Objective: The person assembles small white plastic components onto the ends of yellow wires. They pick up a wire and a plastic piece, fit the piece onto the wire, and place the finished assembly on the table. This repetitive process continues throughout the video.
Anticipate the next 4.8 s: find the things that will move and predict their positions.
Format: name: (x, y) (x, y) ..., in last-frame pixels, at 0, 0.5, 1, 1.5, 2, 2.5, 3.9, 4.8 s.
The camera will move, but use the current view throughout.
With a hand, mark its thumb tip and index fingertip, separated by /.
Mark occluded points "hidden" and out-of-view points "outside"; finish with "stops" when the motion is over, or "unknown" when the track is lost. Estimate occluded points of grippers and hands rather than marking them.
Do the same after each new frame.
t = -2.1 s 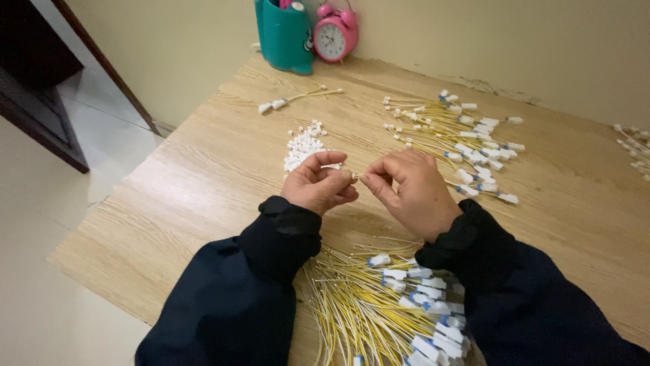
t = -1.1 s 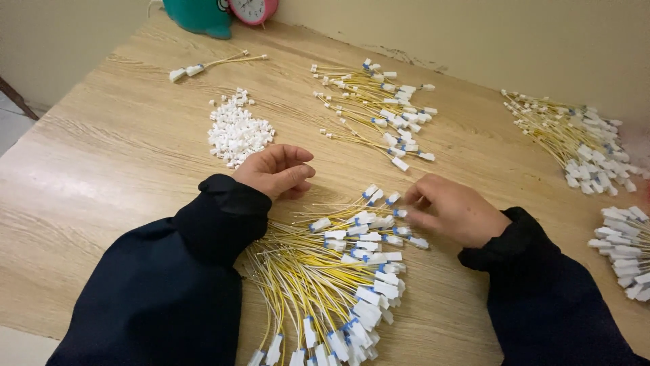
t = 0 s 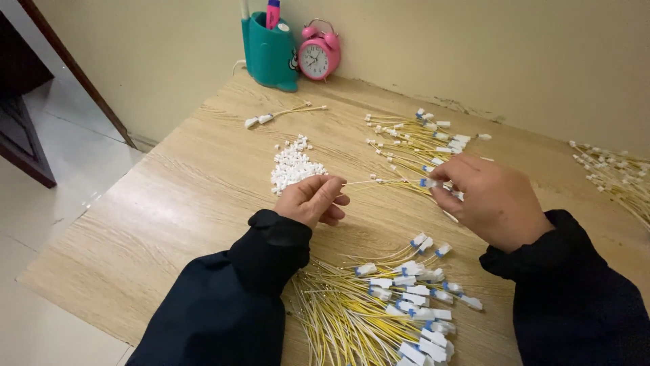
yellow and white wire with connector: (391, 181) (385, 188) (350, 196) (353, 195) (353, 195) (353, 195) (375, 198) (374, 197)
small white plastic housing: hidden hidden hidden hidden hidden (319, 201) (333, 184) (335, 185)
left hand: (338, 182)/(346, 185) (337, 187)/(339, 189) (342, 195)/(342, 191) (299, 173)/(301, 167) (304, 200)/(306, 192) (315, 203)/(321, 199) (330, 182)/(332, 177) (334, 182)/(336, 180)
right hand: (438, 185)/(437, 178) (431, 190)/(432, 188) (348, 196)/(347, 205) (359, 195)/(357, 197) (358, 196)/(356, 195) (359, 196)/(355, 194) (357, 194)/(359, 194) (358, 190)/(359, 192)

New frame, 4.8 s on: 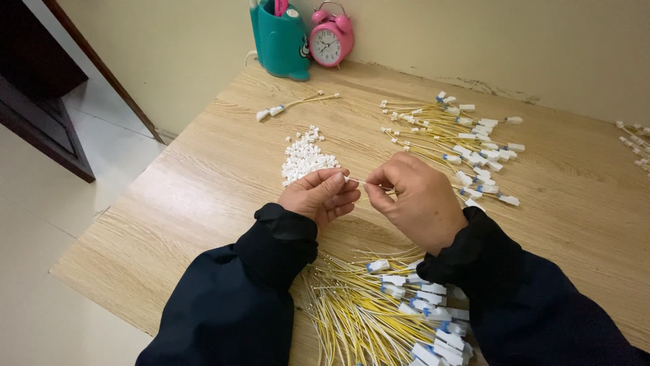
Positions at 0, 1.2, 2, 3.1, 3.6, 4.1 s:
yellow and white wire with connector: (386, 190) (379, 192) (371, 190) (377, 185) stops
left hand: (343, 175)/(346, 173) (350, 184)/(345, 174) (339, 176)/(334, 167) (341, 179)/(339, 170) stops
right hand: (367, 183)/(368, 186) (362, 185)/(366, 192) (351, 193)/(356, 196) (362, 179)/(369, 189) stops

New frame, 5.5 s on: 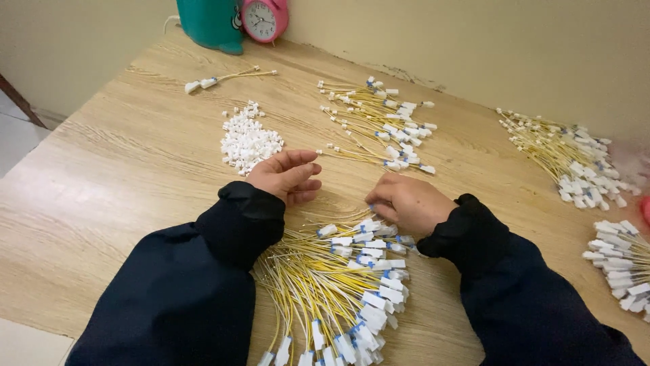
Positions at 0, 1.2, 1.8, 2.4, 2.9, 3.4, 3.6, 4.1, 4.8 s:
yellow and white wire with connector: (350, 216) (341, 160) (336, 167) (329, 166) (307, 157) (309, 161) (310, 161) (309, 164) (309, 170)
left hand: (316, 170)/(313, 156) (303, 144)/(304, 142) (296, 145)/(298, 146) (288, 141)/(288, 142) (302, 151)/(302, 150) (263, 153)/(264, 147) (274, 164)/(274, 156) (266, 156)/(273, 150) (284, 171)/(286, 161)
right hand: (374, 207)/(371, 205) (376, 169)/(375, 165) (372, 174)/(370, 170) (357, 178)/(362, 173) (310, 158)/(303, 160) (313, 158)/(314, 159) (313, 159)/(315, 162) (313, 162)/(314, 158) (311, 175)/(309, 171)

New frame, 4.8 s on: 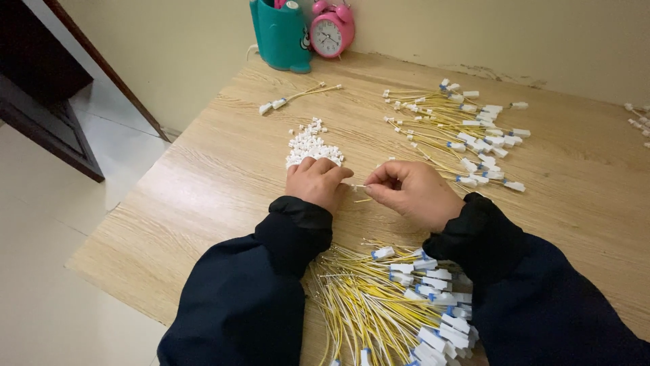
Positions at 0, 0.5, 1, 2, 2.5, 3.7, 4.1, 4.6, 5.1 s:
yellow and white wire with connector: (366, 187) (366, 196) (366, 179) (370, 176) (393, 178) (376, 172) (361, 169) (383, 170) (382, 169)
small white plastic housing: hidden hidden (355, 175) (354, 171) (357, 173) (355, 168) (344, 162) (350, 168) (353, 170)
left hand: (344, 185)/(346, 175) (356, 189)/(352, 183) (353, 172)/(354, 158) (352, 167)/(358, 163) (355, 168)/(360, 164) (349, 165)/(353, 161) (340, 160)/(342, 151) (345, 165)/(347, 154) (346, 164)/(347, 154)
right hand: (368, 192)/(367, 188) (366, 199)/(366, 196) (372, 183)/(368, 181) (373, 177)/(373, 176) (375, 176)/(375, 175) (365, 169)/(362, 170) (353, 192)/(352, 195) (370, 169)/(370, 169) (369, 166)/(371, 170)

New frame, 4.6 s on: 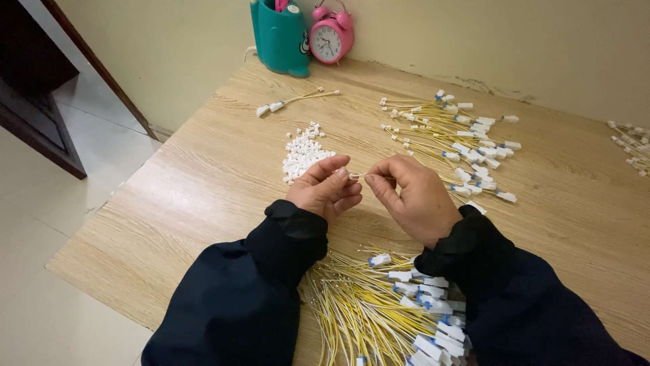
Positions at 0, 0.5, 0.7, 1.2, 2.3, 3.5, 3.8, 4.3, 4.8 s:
yellow and white wire with connector: (382, 178) (381, 177) (381, 177) (379, 179) (384, 179) (436, 179) hidden hidden hidden
yellow and white wire with connector: (357, 262) (357, 262) (357, 262) (357, 262) (357, 262) (357, 262) (357, 262) (372, 242) (391, 199)
left hand: (344, 171)/(345, 161) (345, 171)/(346, 161) (345, 171)/(347, 161) (347, 172)/(348, 162) (346, 172)/(348, 162) (350, 170)/(348, 162) (359, 176)/(357, 165) (354, 170)/(355, 162) (300, 139)/(313, 134)
right hand: (370, 177)/(370, 177) (369, 174)/(371, 177) (367, 174)/(370, 177) (368, 176)/(372, 182) (371, 174)/(376, 182) (415, 177)/(416, 173) (398, 227)/(387, 213) (382, 245)/(388, 236) (401, 212)/(408, 204)

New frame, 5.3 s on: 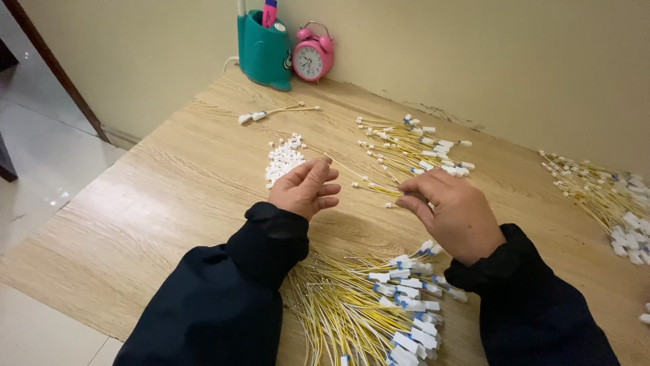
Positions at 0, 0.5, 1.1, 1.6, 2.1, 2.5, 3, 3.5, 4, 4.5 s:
yellow and white wire with connector: (368, 183) (363, 186) (364, 182) (357, 185) (344, 182) (355, 184) (349, 193) (352, 187) (350, 187) (372, 188)
small white plastic housing: hidden hidden hidden hidden hidden hidden hidden (320, 168) (332, 180) (332, 180)
left hand: (327, 162)/(328, 162) (322, 163)/(326, 163) (318, 162)/(321, 164) (325, 168)/(328, 170) (336, 180)/(334, 181) (296, 160)/(289, 147) (313, 193)/(312, 188) (319, 168)/(321, 161) (329, 175)/(329, 169) (330, 179)/(334, 171)
right hand: (398, 196)/(399, 190) (393, 200)/(391, 194) (403, 193)/(399, 186) (370, 199)/(366, 189) (349, 176)/(348, 187) (359, 180)/(359, 191) (354, 193)/(352, 193) (355, 191)/(353, 186) (354, 186)/(351, 183) (358, 184)/(356, 180)

